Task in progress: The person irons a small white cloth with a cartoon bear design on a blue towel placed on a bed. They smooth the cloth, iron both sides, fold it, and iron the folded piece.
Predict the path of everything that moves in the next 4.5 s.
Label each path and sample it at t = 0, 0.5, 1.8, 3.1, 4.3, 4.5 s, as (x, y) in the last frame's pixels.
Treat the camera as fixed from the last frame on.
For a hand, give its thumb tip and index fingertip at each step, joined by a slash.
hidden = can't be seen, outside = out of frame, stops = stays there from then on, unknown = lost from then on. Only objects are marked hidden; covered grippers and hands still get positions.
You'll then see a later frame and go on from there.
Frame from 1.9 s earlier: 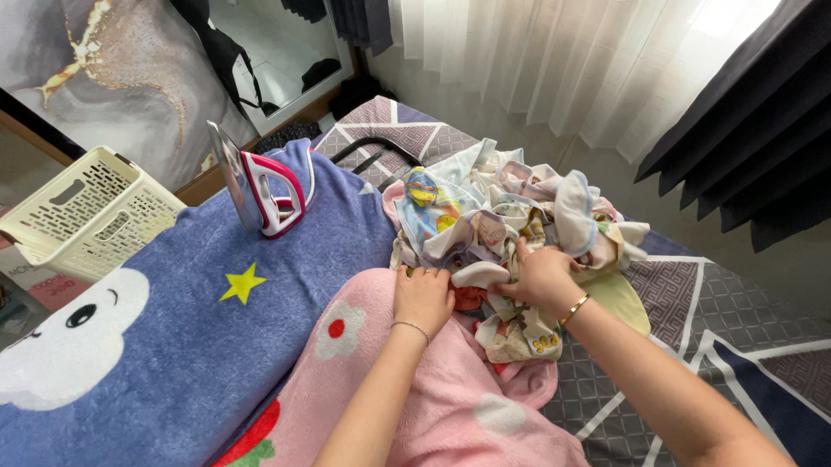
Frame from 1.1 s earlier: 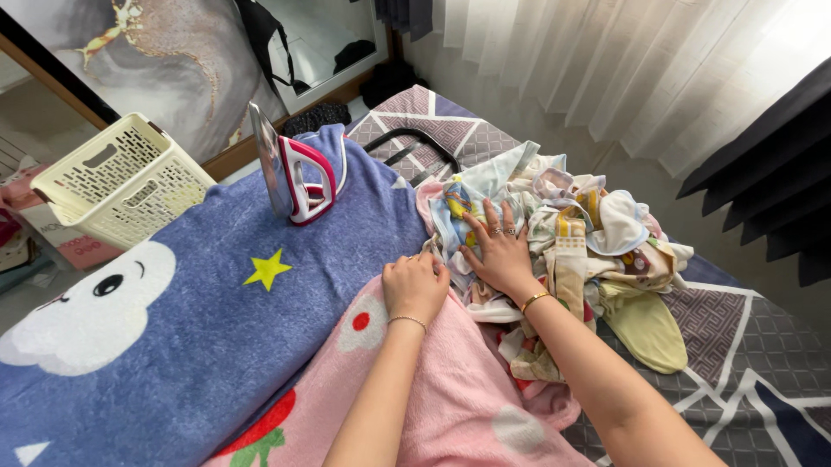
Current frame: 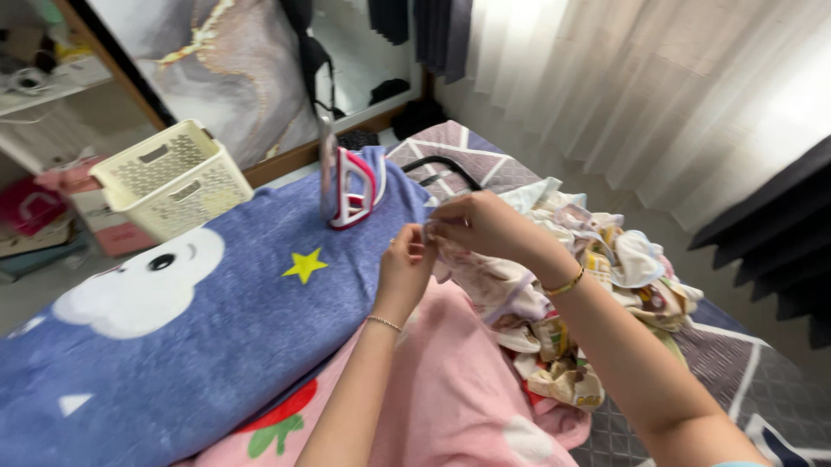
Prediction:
white cloth with lilac trim: (483, 276) (279, 313) (177, 290) (248, 303) (225, 310) (224, 305)
left hand: (437, 238)/(432, 236) (198, 305)/(170, 287) (23, 428)/(19, 404) (86, 270)/(110, 284) (97, 411)/(82, 423) (157, 373)/(127, 357)
right hand: (435, 231)/(431, 227) (284, 269)/(301, 258) (291, 264)/(283, 265) (165, 363)/(156, 322) (223, 291)/(229, 260) (312, 253)/(323, 234)

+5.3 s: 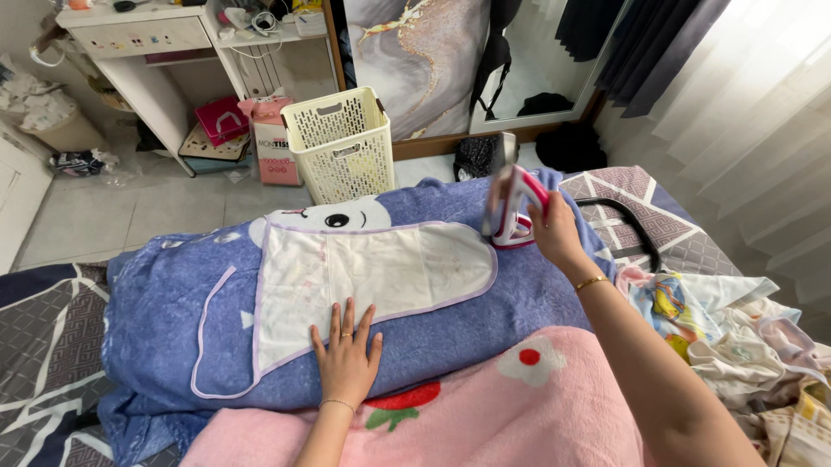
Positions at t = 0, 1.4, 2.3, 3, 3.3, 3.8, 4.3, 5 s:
pink and white iron: (514, 201) (449, 279) (449, 279) (449, 279) (449, 279) (443, 252) (475, 294) (457, 292)
left hand: (378, 336)/(371, 307) (389, 285)/(381, 263) (390, 282)/(379, 261) (391, 282)/(381, 261) (390, 284)/(379, 264) (369, 309)/(353, 282) stops
right hand: (529, 206)/(544, 201) (546, 219)/(561, 222) (490, 132)/(482, 131) (448, 149)/(447, 156) (442, 236)/(445, 222) (441, 232)/(434, 214) (477, 279)/(472, 257) (450, 279)/(449, 256)

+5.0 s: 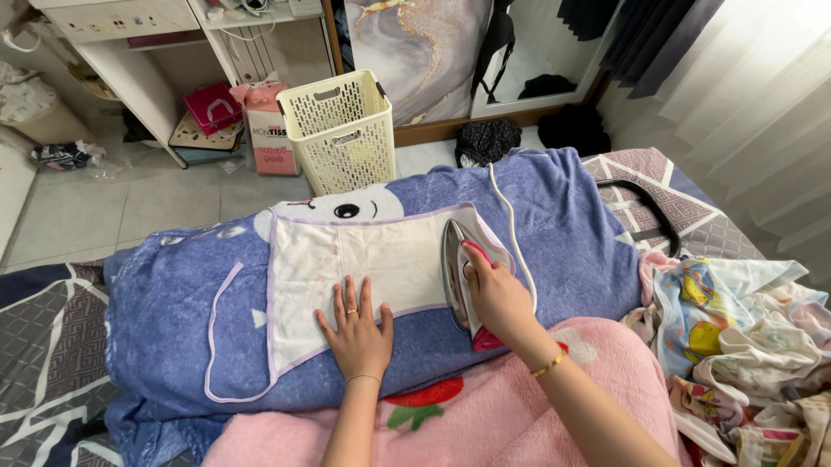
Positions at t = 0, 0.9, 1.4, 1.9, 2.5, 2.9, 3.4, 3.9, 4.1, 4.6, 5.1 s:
pink and white iron: (473, 283) (444, 270) (429, 288) (402, 251) (382, 267) (381, 292) (358, 255) (337, 295) (322, 261) (323, 312) (316, 302)
left hand: (384, 306)/(365, 278) (380, 305)/(366, 277) (375, 307)/(363, 277) (368, 306)/(356, 286) (273, 276)/(267, 289) (269, 280)/(265, 286) (270, 280)/(265, 288) (270, 282)/(265, 291) (271, 282)/(268, 291) (269, 283)/(267, 293) (276, 363)/(274, 376)
right hand: (469, 270)/(467, 245) (438, 248)/(432, 231) (422, 271)/(416, 253) (393, 225)/(389, 212) (371, 246)/(366, 232) (368, 277)/(361, 258) (341, 230)/(336, 219) (320, 277)/(314, 260) (300, 240)/(298, 228) (302, 296)/(296, 279) (291, 285)/(286, 271)

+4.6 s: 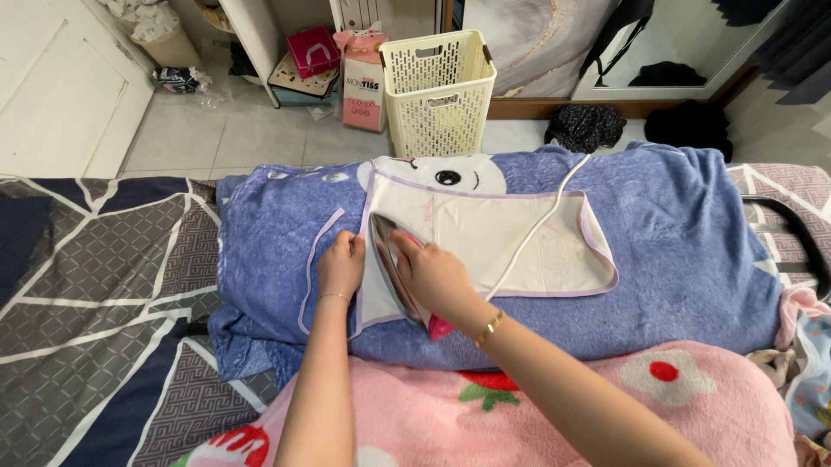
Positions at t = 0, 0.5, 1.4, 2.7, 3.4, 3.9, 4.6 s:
pink and white iron: (408, 275) (401, 265) (395, 302) (524, 271) (585, 276) (598, 256) (574, 240)
left hand: (361, 236)/(356, 244) (360, 315)/(356, 326) (343, 318)/(337, 316) (403, 288)/(386, 258) stops
right hand: (400, 256)/(395, 238) (391, 243)/(386, 227) (387, 282)/(378, 263) (526, 249)/(518, 230) (594, 255)/(588, 233) (604, 230)/(602, 213) (578, 209)/(581, 191)

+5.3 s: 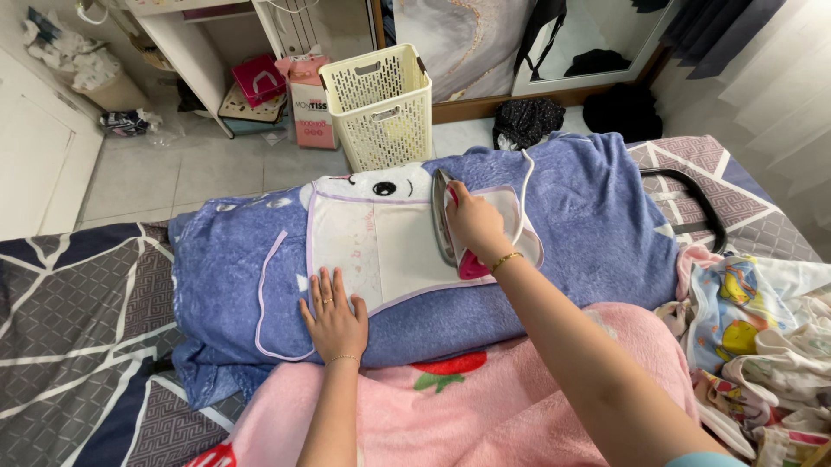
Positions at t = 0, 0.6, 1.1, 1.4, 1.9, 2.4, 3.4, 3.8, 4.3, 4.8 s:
pink and white iron: (458, 224) (433, 237) (426, 280) (406, 234) (416, 285) (388, 243) (409, 266) (424, 226) (463, 276) (459, 222)
right hand: (451, 200)/(451, 185) (426, 216)/(424, 198) (422, 269)/(416, 248) (399, 212)/(398, 197) (413, 277)/(406, 253) (377, 221)/(376, 207) (404, 248)/(402, 230) (418, 201)/(417, 189) (462, 260)/(460, 237) (452, 195)/(453, 180)

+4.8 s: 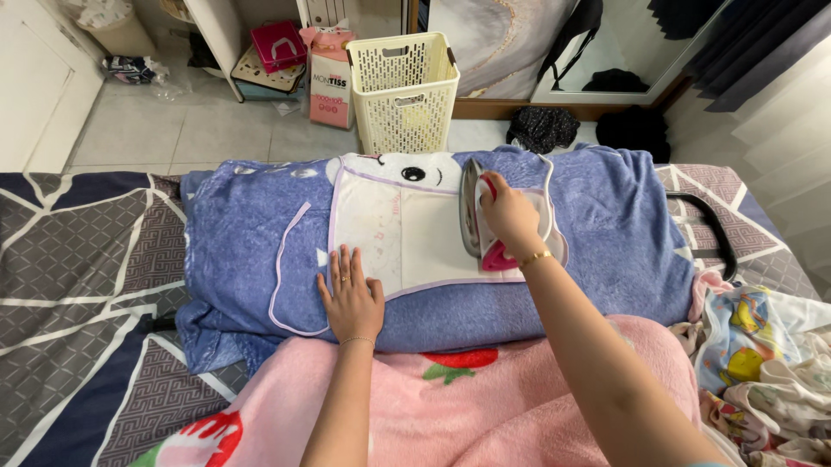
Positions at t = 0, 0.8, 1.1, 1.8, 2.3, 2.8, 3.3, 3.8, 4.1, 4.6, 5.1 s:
pink and white iron: (486, 217) (468, 200) (464, 210) (441, 219) (427, 228) (406, 267) (382, 210) (371, 215) (367, 225) (354, 266) (340, 301)
left hand: (367, 279)/(354, 248) (427, 199)/(420, 193) (425, 193)/(417, 193) (331, 269)/(314, 259) (327, 262)/(323, 278) (330, 263)/(325, 275) (330, 265)/(327, 276) (331, 268)/(327, 278) (330, 265)/(327, 275) (326, 319)/(321, 331) (317, 326)/(315, 336)
right hand: (484, 189)/(485, 174) (468, 178)/(469, 164) (465, 194)/(464, 175) (438, 196)/(438, 179) (426, 210)/(424, 193) (405, 254)/(400, 232) (376, 188)/(372, 174) (363, 195)/(356, 180) (357, 205)/(352, 188) (347, 255)/(341, 233) (331, 294)/(322, 268)

